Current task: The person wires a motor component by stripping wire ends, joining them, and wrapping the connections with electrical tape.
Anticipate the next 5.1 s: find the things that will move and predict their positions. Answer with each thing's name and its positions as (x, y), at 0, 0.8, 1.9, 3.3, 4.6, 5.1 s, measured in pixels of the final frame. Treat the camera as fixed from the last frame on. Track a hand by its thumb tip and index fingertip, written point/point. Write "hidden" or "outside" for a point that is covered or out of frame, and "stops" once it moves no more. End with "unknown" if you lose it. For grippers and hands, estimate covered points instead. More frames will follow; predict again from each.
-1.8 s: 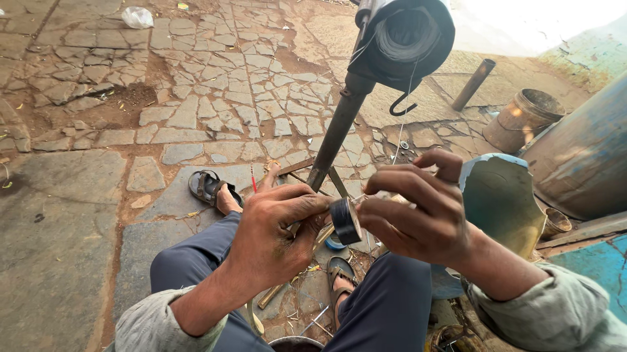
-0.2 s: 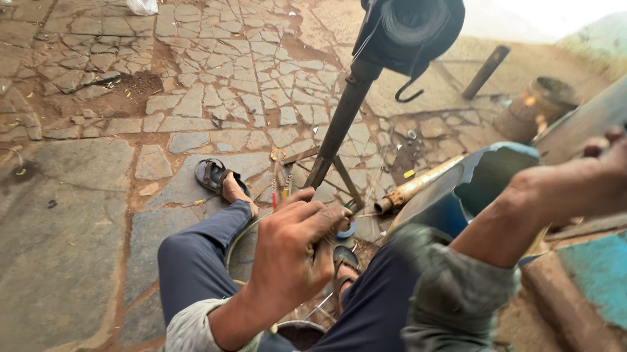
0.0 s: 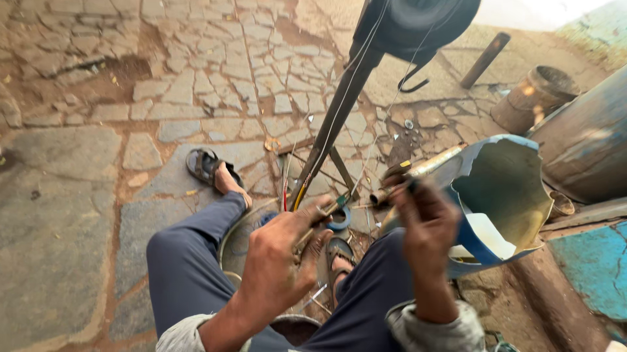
black electrical tape roll: (404, 186) (336, 241) (318, 194) (343, 218) (309, 181) (339, 216)
grey cable with red, yellow and blue wires: (312, 233) (301, 221) (300, 212) (291, 223) (296, 220) (297, 227)
left hand: (325, 234)/(327, 200) (329, 251)/(322, 236) (304, 212)/(298, 182) (311, 217)/(310, 210) (313, 215)/(321, 207) (317, 215)/(326, 201)
right hand: (399, 194)/(400, 179) (335, 257)/(336, 244) (328, 204)/(326, 192) (345, 236)/(335, 197) (308, 193)/(302, 171) (355, 240)/(337, 201)

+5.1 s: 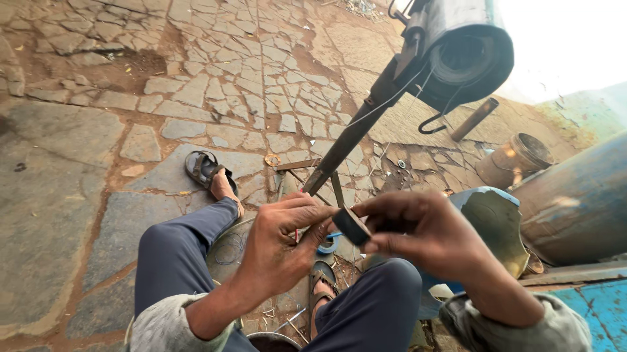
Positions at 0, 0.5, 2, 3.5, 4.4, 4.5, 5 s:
black electrical tape roll: (351, 227) (349, 218) (352, 166) (344, 172) (345, 174) (353, 185) (366, 211)
grey cable with red, yellow and blue wires: (309, 233) (305, 232) (310, 219) (305, 213) (311, 217) (309, 214) (320, 235)
left hand: (330, 223)/(341, 211) (331, 222)/(335, 214) (329, 208)/(344, 191) (338, 197)/(343, 186) (346, 210)/(352, 200) (344, 208)/(350, 199) (355, 227)/(365, 218)
right hand: (366, 252)/(349, 214) (359, 211)/(347, 196) (354, 196)/(363, 187) (362, 184)/(352, 161) (362, 204)/(353, 184) (384, 191)/(357, 177) (375, 219)/(376, 219)

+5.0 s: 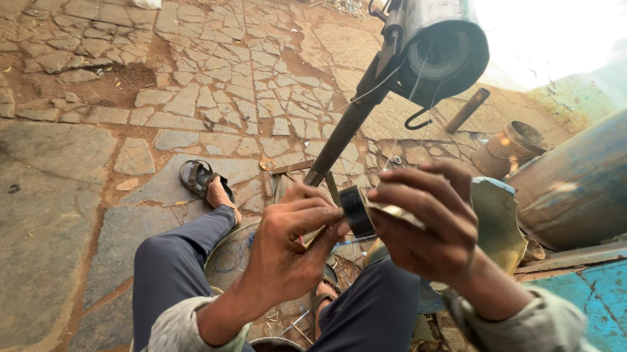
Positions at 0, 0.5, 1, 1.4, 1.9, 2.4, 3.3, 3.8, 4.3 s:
black electrical tape roll: (358, 211) (537, 199) (354, 249) (354, 253) (352, 258) (348, 261) (325, 219) (322, 235) (312, 222)
grey cable with red, yellow and blue wires: (313, 237) (327, 237) (317, 239) (317, 248) (312, 243) (304, 246) (311, 238) (304, 242) (292, 265)
left hand: (349, 228)/(357, 218) (341, 240)/(343, 215) (340, 260)/(342, 246) (341, 266)/(346, 254) (337, 260)/(336, 250) (335, 261)/(333, 250) (314, 240)/(300, 212) (308, 246)/(306, 229) (320, 247)/(324, 244)
right hand: (367, 219)/(367, 219) (521, 198)/(531, 191) (350, 264)/(358, 251) (344, 270)/(350, 257) (345, 273)/(351, 261) (342, 276)/(346, 264) (327, 234)/(328, 219) (323, 257)/(329, 244) (319, 236)/(344, 200)

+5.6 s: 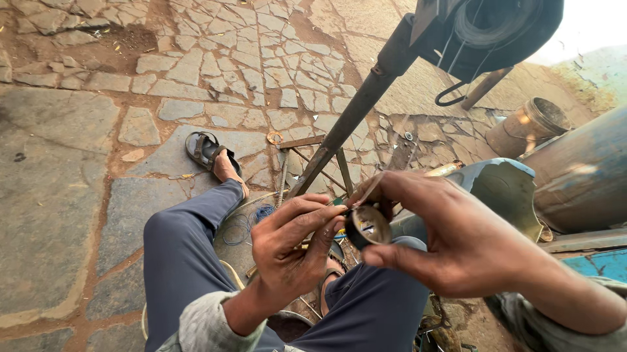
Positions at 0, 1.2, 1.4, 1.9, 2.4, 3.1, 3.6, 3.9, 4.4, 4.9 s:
black electrical tape roll: (367, 227) (372, 201) (365, 229) (369, 229) (371, 195) (355, 187) (356, 186) (360, 211) (352, 163) (354, 173)
grey cable with red, yellow and blue wires: (318, 235) (337, 224) (327, 230) (329, 227) (338, 221) (334, 218) (332, 219) (319, 218) (320, 207) (319, 208)
left hand: (342, 218)/(340, 205) (347, 211)/(349, 203) (346, 215)/(348, 201) (348, 211)/(354, 202) (353, 206)/(354, 203) (351, 201)/(354, 189) (351, 202)/(353, 197) (348, 199)/(351, 188) (351, 187)/(351, 176) (340, 187)/(342, 177)
right hand: (374, 260)/(365, 209) (369, 229)/(354, 194) (376, 264)/(366, 211) (386, 250)/(358, 209) (371, 221)/(351, 180) (413, 195)/(352, 165) (401, 193)/(361, 175) (378, 195)/(367, 188) (373, 174)/(353, 149) (387, 201)/(359, 157)

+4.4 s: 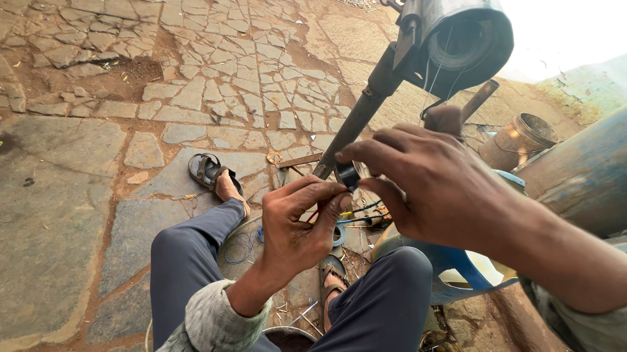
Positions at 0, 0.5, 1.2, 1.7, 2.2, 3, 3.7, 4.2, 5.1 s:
black electrical tape roll: (348, 173) (350, 183) (350, 160) (345, 160) (349, 177) (351, 174) (362, 210) (375, 258) (384, 289)
grey cable with red, yellow and blue wires: (318, 215) (318, 216) (317, 216) (318, 215) (319, 211) (317, 213) (316, 222) (331, 241) (200, 223)
left hand: (348, 195)/(347, 185) (337, 196)/(339, 186) (340, 192)/(345, 178) (345, 192)/(346, 180) (346, 195)/(353, 177) (345, 192)/(346, 181) (344, 196)/(347, 187) (362, 234)/(367, 233) (274, 183)/(273, 183)
right hand: (368, 183)/(349, 160) (381, 209)/(354, 168) (365, 179)/(372, 164) (364, 188)/(352, 161) (359, 192)/(363, 192) (382, 189)/(354, 155) (376, 204)/(365, 178) (396, 193)/(408, 185) (378, 293)/(381, 288)

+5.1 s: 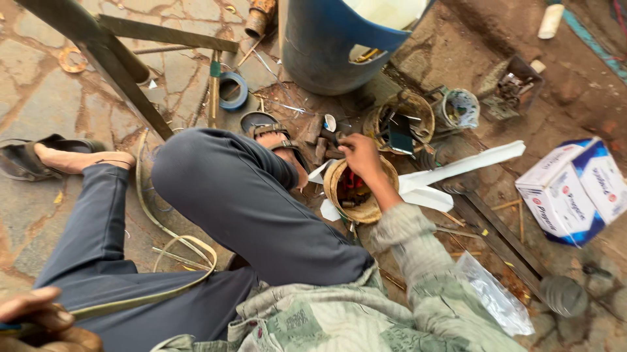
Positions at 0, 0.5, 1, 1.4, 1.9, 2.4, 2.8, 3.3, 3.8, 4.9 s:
black electrical tape roll: (342, 142) (359, 147) (366, 135) (366, 135) (366, 135) (366, 135) hidden hidden hidden hidden
grey cable with red, yellow and blue wires: (49, 320) (144, 295) (185, 273) (193, 273) (189, 272) (135, 233) (257, 264) (58, 306) stops
orange-backed rubber tape strip: hidden hidden hidden hidden hidden hidden (407, 182) (302, 196) (246, 248) (241, 218)
left hand: outside/(8, 263) (325, 173)/(322, 172) (324, 172)/(321, 171) (326, 173)/(323, 171) (326, 176)/(324, 174) (314, 164)/(312, 160) (302, 247)/(298, 222) (286, 256)/(286, 251) (249, 255)/(244, 241) (154, 239)/(118, 231)
right hand: (341, 145)/(342, 138) (356, 158)/(354, 150) (393, 208)/(392, 203) (387, 201)/(390, 200) (388, 185)/(391, 188) (394, 189)/(400, 188) (397, 189)/(399, 185) (314, 173)/(310, 167) (261, 244)/(243, 224) (243, 197)/(238, 195)

